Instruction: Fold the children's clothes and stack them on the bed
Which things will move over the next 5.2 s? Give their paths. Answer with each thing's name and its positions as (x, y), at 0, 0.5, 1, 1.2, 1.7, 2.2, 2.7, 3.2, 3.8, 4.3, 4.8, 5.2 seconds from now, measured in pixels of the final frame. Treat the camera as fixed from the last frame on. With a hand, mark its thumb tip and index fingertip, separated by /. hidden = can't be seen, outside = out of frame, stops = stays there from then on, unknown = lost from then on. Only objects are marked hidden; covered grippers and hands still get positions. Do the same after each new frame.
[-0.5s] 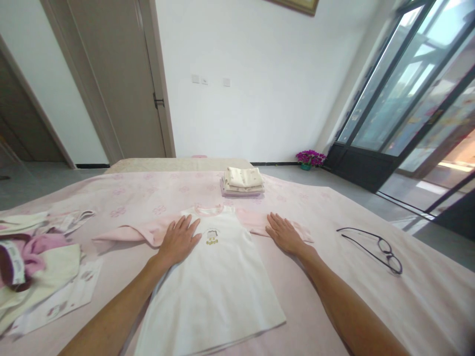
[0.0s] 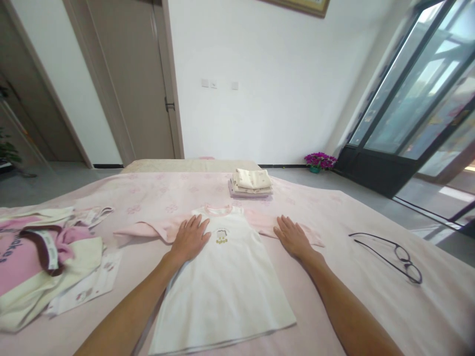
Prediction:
loose pile of pink, cream and lilac clothes: (41, 257) (41, 257) outside outside outside stops
left hand: (208, 233)/(208, 221) (147, 227)/(153, 214) (97, 262)/(112, 236) (60, 280)/(89, 255) (123, 229)/(128, 212) (122, 238)/(127, 236) (114, 235)/(109, 237) (111, 230)/(110, 227) (205, 221)/(204, 212) (209, 229)/(207, 216) (213, 225)/(207, 211) (213, 223)/(203, 212)

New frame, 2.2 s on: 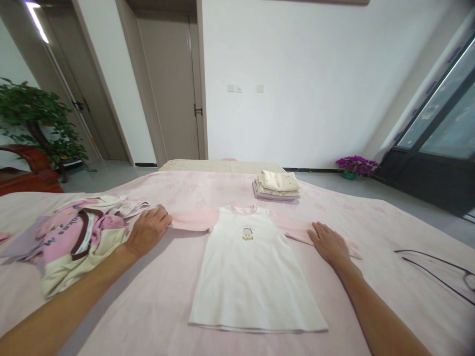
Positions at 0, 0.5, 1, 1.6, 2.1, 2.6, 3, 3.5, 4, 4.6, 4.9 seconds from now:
left hand: (166, 225)/(169, 224) (159, 222)/(154, 224) (156, 218)/(154, 215) (233, 219)/(231, 210) (236, 226)/(234, 215) (240, 223)/(233, 210) (239, 221)/(230, 211) (239, 227)/(232, 214) (240, 293)/(246, 264) (231, 327)/(248, 303) (243, 344)/(254, 322)
right hand: (311, 231)/(314, 224) (311, 231)/(313, 224) (311, 231)/(314, 225) (311, 232)/(314, 225) (302, 220)/(299, 219) (260, 208)/(263, 211) (263, 205)/(265, 207) (257, 230)/(261, 218) (253, 279)/(247, 252) outside/(250, 326) (282, 316)/(264, 311)

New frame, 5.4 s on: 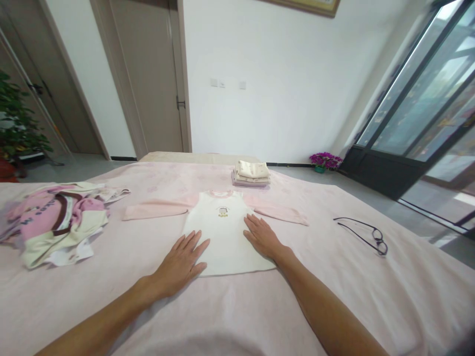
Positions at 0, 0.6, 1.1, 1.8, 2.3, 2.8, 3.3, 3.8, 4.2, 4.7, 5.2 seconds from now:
left hand: (204, 263)/(209, 242) (191, 255)/(196, 240) (173, 236)/(179, 232) (160, 229)/(161, 225) (149, 228)/(153, 225) (149, 229)/(152, 225) (149, 230)/(151, 224) (151, 230)/(151, 225) (172, 222)/(177, 220) (194, 208)/(195, 210) (193, 208)/(194, 213)

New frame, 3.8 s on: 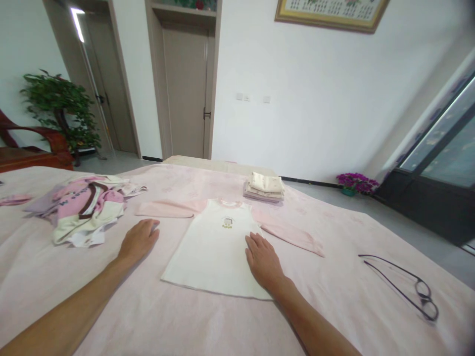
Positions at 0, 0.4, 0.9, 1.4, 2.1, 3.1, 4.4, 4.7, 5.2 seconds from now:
left hand: (157, 229)/(159, 224) (176, 225)/(182, 223) (200, 214)/(201, 217) (199, 214)/(199, 219) (199, 212)/(200, 215) (200, 213)/(200, 216) (198, 208)/(197, 217) (210, 226)/(215, 221) (212, 236)/(220, 229)

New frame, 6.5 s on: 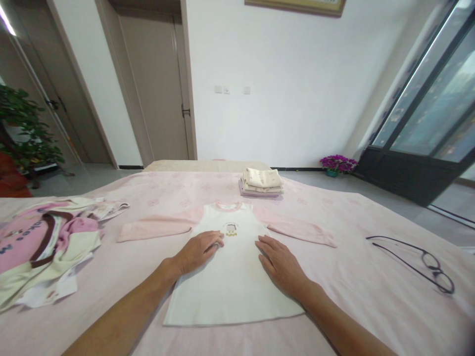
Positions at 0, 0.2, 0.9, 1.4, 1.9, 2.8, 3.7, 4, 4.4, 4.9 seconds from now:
left hand: (216, 247)/(226, 244) (223, 260)/(230, 239) (205, 250)/(211, 237) (181, 231)/(179, 233) (189, 209)/(189, 213) (199, 202)/(197, 204) (224, 220)/(221, 208) (223, 220)/(221, 209) (223, 218)/(222, 208) (238, 257)/(238, 236)
right hand: (263, 256)/(256, 244) (261, 256)/(257, 241) (262, 254)/(258, 241) (263, 256)/(258, 243) (267, 217)/(265, 222) (252, 201)/(254, 203) (306, 213)/(309, 217) (308, 215)/(312, 218) (282, 222)/(279, 213) (259, 217)/(260, 208)

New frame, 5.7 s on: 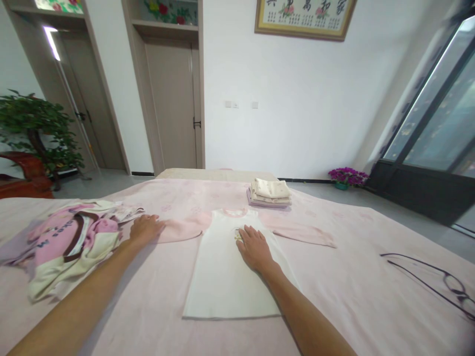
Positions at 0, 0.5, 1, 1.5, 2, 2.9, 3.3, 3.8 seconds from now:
left hand: (164, 221)/(161, 221) (155, 226)/(151, 227) (197, 220)/(200, 218) (208, 227)/(211, 220) (233, 224)/(232, 214) (209, 225)/(213, 217) (180, 233)/(180, 222) (153, 233)/(148, 228)

